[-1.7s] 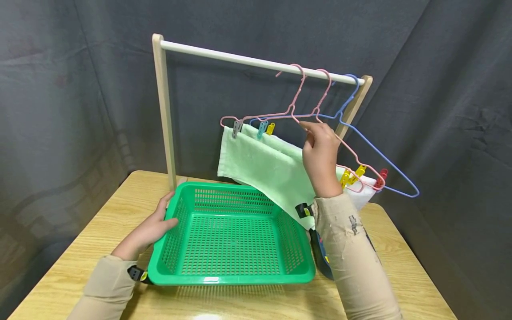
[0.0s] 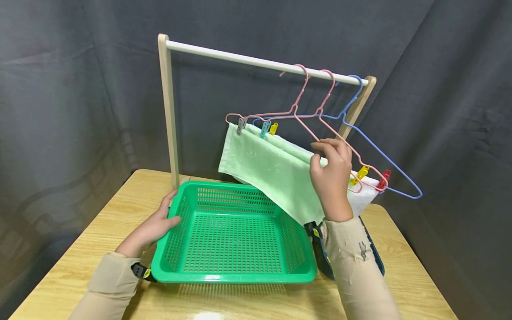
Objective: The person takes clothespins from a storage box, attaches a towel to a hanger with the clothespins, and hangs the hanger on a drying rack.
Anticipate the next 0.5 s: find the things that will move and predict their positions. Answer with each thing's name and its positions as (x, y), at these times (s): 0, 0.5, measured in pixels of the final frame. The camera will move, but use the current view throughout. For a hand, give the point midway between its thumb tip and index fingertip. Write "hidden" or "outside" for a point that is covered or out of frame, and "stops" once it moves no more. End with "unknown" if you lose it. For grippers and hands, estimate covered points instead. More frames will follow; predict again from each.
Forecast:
right hand: (320, 147) (309, 169)

